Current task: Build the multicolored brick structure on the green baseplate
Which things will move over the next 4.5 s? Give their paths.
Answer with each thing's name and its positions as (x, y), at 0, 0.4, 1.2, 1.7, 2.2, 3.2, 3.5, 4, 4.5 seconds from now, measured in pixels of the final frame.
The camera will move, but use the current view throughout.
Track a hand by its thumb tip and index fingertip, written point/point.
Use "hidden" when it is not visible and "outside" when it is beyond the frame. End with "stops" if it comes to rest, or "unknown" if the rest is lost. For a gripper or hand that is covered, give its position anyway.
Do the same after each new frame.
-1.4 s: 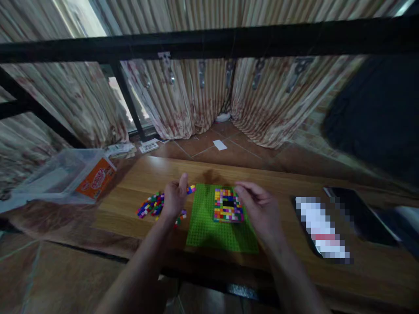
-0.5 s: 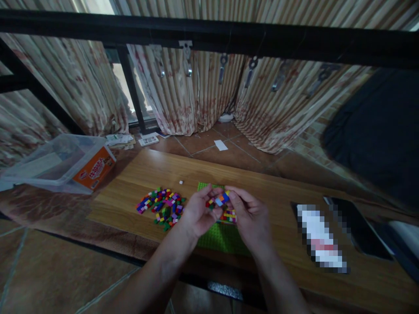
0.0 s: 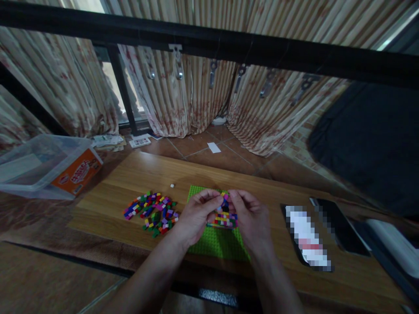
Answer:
small yellow brick: (223, 194) (227, 193) (212, 187) (210, 187) (211, 189) (210, 190) (211, 191) (212, 191) (221, 197)
left hand: (226, 198)/(223, 199) (226, 195)/(224, 201) (216, 188)/(211, 194) (214, 189)/(208, 195) (214, 190)/(210, 196) (212, 189)/(209, 196) (212, 189)/(210, 197) (214, 191)/(210, 198) (224, 200)/(221, 200)
right hand: (231, 192)/(226, 196) (228, 194)/(226, 203) (246, 196)/(244, 194) (237, 202)/(237, 199) (236, 201)/(237, 197) (240, 197)/(240, 200) (237, 193)/(234, 196) (233, 194)/(230, 196) (234, 194)/(228, 194)

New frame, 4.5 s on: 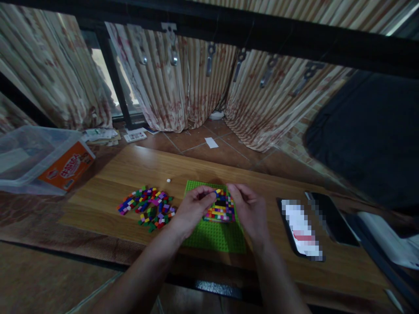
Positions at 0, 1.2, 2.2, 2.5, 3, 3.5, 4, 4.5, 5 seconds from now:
small dark blue brick: hidden (203, 188) (206, 190) (208, 190) (211, 190) (221, 191) (230, 192) (224, 198) (223, 197)
left hand: (221, 194)/(218, 194) (208, 187)/(204, 191) (211, 191)/(207, 194) (211, 191)/(208, 193) (215, 193)/(211, 193) (225, 198)/(220, 197) (216, 190)/(212, 195) (214, 190)/(210, 194) (211, 190)/(208, 194)
right hand: (231, 188)/(225, 188) (221, 196)/(219, 196) (218, 194)/(219, 190) (220, 196)/(222, 189) (235, 190)/(232, 190) (221, 194)/(217, 197) (233, 192)/(230, 190) (227, 200)/(222, 191) (226, 200)/(219, 190)

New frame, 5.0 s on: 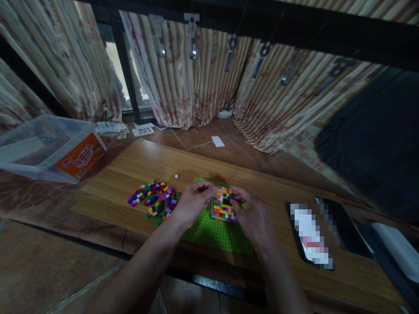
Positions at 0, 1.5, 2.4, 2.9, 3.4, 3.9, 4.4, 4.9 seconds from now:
left hand: (221, 188)/(218, 192) (218, 184)/(215, 190) (231, 195)/(227, 193) (231, 195)/(229, 198) (219, 187)/(215, 190) stops
right hand: (234, 200)/(228, 189) (231, 192)/(230, 187) (231, 191)/(226, 194) (230, 193)/(225, 198) (236, 194)/(230, 193) (225, 195)/(221, 193) (229, 192)/(230, 185) (227, 190)/(226, 187)

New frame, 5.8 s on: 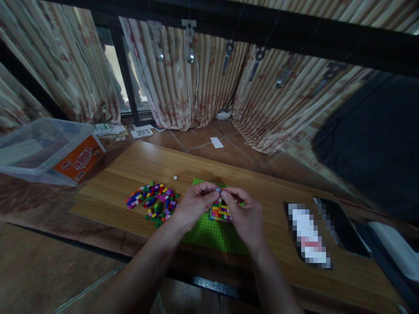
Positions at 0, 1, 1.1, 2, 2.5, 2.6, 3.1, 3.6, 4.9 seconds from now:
small light blue brick: (219, 189) (211, 187) (211, 187) (213, 188) (219, 190) (220, 190) (225, 194) (243, 190) hidden
left hand: (225, 193)/(221, 193) (218, 190)/(213, 191) (218, 190)/(213, 191) (219, 191)/(215, 190) (225, 194)/(219, 191) (225, 195)/(220, 192) (228, 197)/(225, 194) (217, 190)/(219, 193) (213, 195)/(215, 197)
right hand: (224, 194)/(221, 192) (231, 197)/(228, 198) (228, 198)/(226, 200) (226, 196)/(232, 185) (225, 196)/(229, 186) (227, 197)/(234, 183) (224, 197)/(221, 191) (245, 194)/(241, 190) (228, 201)/(220, 199)

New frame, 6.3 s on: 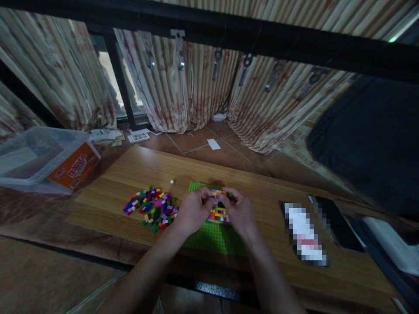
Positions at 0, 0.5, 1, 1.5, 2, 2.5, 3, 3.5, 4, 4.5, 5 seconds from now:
left hand: (213, 199)/(214, 201) (215, 198)/(216, 198) (217, 196)/(221, 199) (216, 197)/(214, 191) (215, 195)/(215, 191) (215, 192)/(213, 190) (190, 174)/(207, 177) (191, 174)/(208, 178) (212, 192)/(214, 195) (212, 199)/(218, 202) (214, 198)/(219, 198)
right hand: (221, 194)/(221, 190) (225, 192)/(223, 188) (226, 192)/(223, 188) (227, 190)/(223, 187) (220, 191)/(222, 186) (219, 192)/(221, 186) (218, 195)/(213, 194) (208, 202)/(202, 198) (228, 194)/(218, 190) (218, 199)/(210, 197) (220, 198)/(210, 196)

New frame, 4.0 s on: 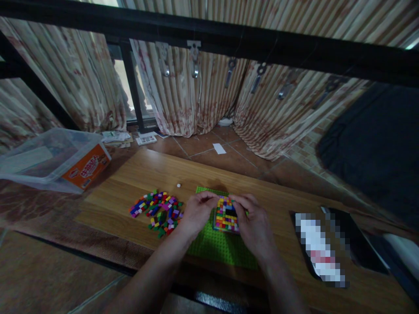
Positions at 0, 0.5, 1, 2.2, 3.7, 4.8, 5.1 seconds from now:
left hand: (220, 199)/(222, 201) (220, 206)/(226, 209) (222, 205)/(226, 205) (219, 207)/(226, 209) (198, 177)/(222, 185) (226, 199)/(224, 206) (220, 194)/(217, 201)
right hand: (237, 202)/(226, 197) (226, 206)/(218, 203) (228, 205)/(217, 202) (227, 206)/(221, 207) (225, 208)/(218, 198) (244, 203)/(238, 196) (250, 204)/(247, 201)

